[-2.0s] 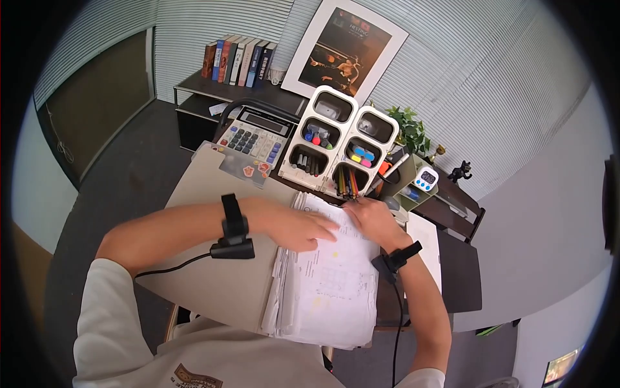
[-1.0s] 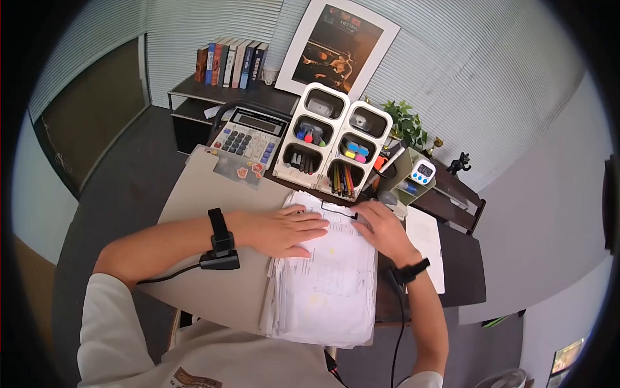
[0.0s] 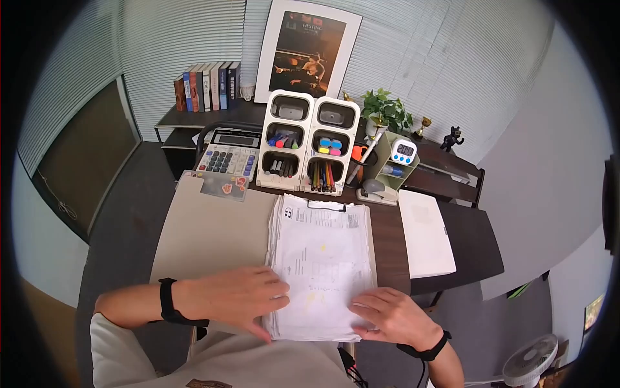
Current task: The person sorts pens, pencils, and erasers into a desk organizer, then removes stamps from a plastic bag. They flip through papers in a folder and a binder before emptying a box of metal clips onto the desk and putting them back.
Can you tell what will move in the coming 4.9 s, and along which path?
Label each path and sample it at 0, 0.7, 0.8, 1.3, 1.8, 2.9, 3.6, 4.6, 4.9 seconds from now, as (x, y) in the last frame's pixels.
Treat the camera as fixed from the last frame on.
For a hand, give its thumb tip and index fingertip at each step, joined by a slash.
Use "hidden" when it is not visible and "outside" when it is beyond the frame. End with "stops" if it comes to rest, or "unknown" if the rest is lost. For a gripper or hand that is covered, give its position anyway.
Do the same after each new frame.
dark gray clipboard folder with beige interior: (263, 256) (263, 256) (263, 256) (263, 256) (261, 258) (257, 285) (317, 292) (341, 251) (371, 239)
stack of worn printed papers: (321, 267) (316, 263) (317, 261) (325, 210) (322, 265) (316, 290) hidden hidden hidden
left hand: (271, 336)/(273, 302) (268, 339)/(278, 302) (272, 337)/(287, 297) (289, 208)/(288, 199) (255, 333)/(269, 303) (135, 265)/(155, 247) (271, 342)/(291, 318) (304, 314)/(313, 293) (346, 301)/(351, 284)
right hand: (361, 328)/(357, 305) (369, 313)/(369, 305) (374, 301)/(374, 294) (430, 245)/(430, 230) (380, 295)/(386, 308) (360, 315)/(354, 316) (385, 297)/(363, 302) (413, 330)/(402, 307) (385, 334)/(380, 307)

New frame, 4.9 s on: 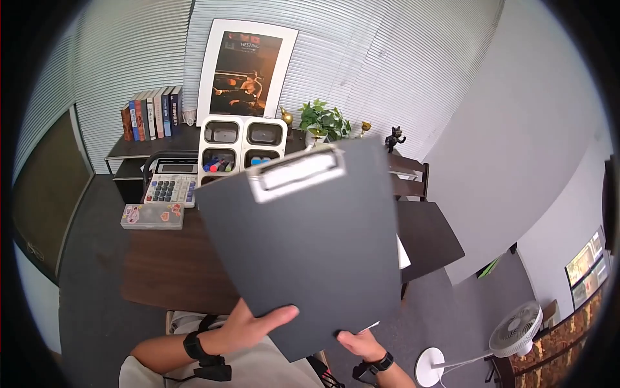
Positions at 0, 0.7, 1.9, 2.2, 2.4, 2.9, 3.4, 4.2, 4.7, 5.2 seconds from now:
dark gray clipboard folder with beige interior: (308, 247) (438, 224) (415, 232) (409, 232) stops
white box file with documents: (403, 255) (403, 255) (403, 255) (403, 255) (417, 248) (399, 249) (367, 269) (285, 275) (197, 305) (198, 309)
left hand: (289, 308)/(291, 291) (235, 295)/(243, 286) (235, 295)/(243, 293) (234, 292)/(241, 293) (234, 292)/(241, 293) (235, 295)/(241, 294) (237, 298)/(243, 295) (233, 299)/(242, 286) (201, 282)/(214, 275) (219, 357)/(212, 308)
right hand: (343, 335)/(334, 310) (457, 260)/(447, 254) (422, 257)/(421, 256) (410, 249)/(412, 248) (392, 252)/(402, 254) (395, 272)/(402, 272) (417, 292)/(407, 292) (399, 315)/(398, 293) (317, 346)/(308, 327) (311, 338)/(296, 335)

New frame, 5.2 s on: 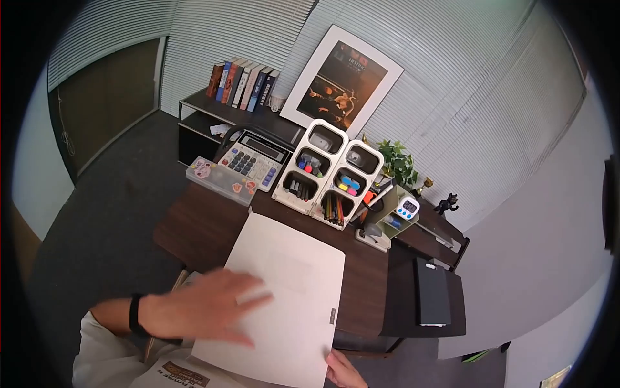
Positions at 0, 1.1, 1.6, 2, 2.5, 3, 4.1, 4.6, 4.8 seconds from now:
white box file with documents: (279, 298) (278, 299) (254, 291) (251, 290) (252, 290) (252, 288) (248, 291) stops
left hand: (248, 342)/(268, 297) (235, 364)/(229, 359) (112, 296)/(58, 275) (110, 249)/(113, 224) (195, 352)/(204, 317) (198, 347)/(197, 338) (157, 292)/(171, 270) (235, 246)/(249, 205) (251, 234)/(258, 195)
right hand: (326, 353)/(308, 346) (310, 361)/(297, 348) (310, 364)/(301, 351) (317, 364)/(306, 352) stops

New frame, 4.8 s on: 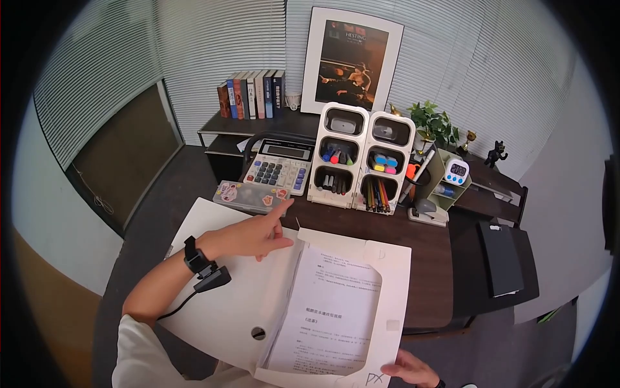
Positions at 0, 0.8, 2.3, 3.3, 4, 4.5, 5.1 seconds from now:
left hand: (289, 246)/(289, 203) (291, 244)/(289, 240) (283, 246)/(289, 229) (275, 340)/(293, 323) (275, 338)/(291, 324) (274, 341)/(290, 325) (274, 343)/(291, 327)

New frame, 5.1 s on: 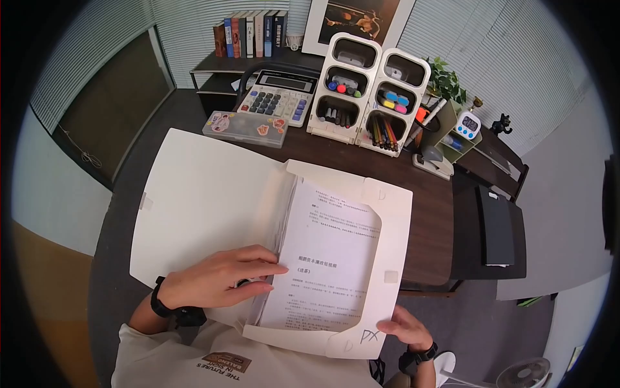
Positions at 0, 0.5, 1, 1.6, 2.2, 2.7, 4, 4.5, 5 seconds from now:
left hand: (265, 291)/(284, 272) (265, 291)/(284, 272) (268, 292)/(284, 273) (268, 293)/(284, 273) (268, 293)/(283, 273) (266, 298)/(289, 277) (114, 199)/(109, 172) (82, 226)/(104, 175) (96, 248)/(106, 218)

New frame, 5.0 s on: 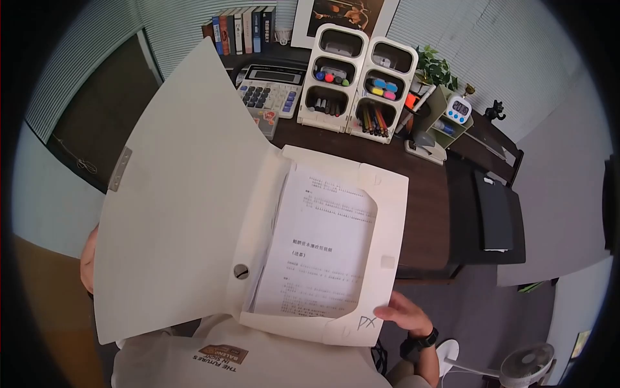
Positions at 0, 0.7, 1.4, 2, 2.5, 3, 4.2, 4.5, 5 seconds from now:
white box file with documents: (276, 236) (272, 226) (277, 222) (285, 225) (340, 238) (342, 229) (398, 145) (479, 132) (552, 172)
left hand: (93, 249)/(102, 219) (96, 199)/(127, 155) (86, 218)/(110, 183) (77, 254)/(128, 211) (275, 282)/(285, 220) (288, 280)/(294, 230) (316, 245)/(318, 198) (405, 249)/(408, 208) (325, 224)/(336, 211)
right hand: (372, 312)/(362, 290) (390, 289)/(376, 277) (395, 285)/(382, 272) (398, 290)/(389, 274) (391, 296)/(381, 277) (381, 302)/(383, 269) (422, 261)/(428, 230) (431, 295)/(431, 244) (523, 267)/(517, 241)

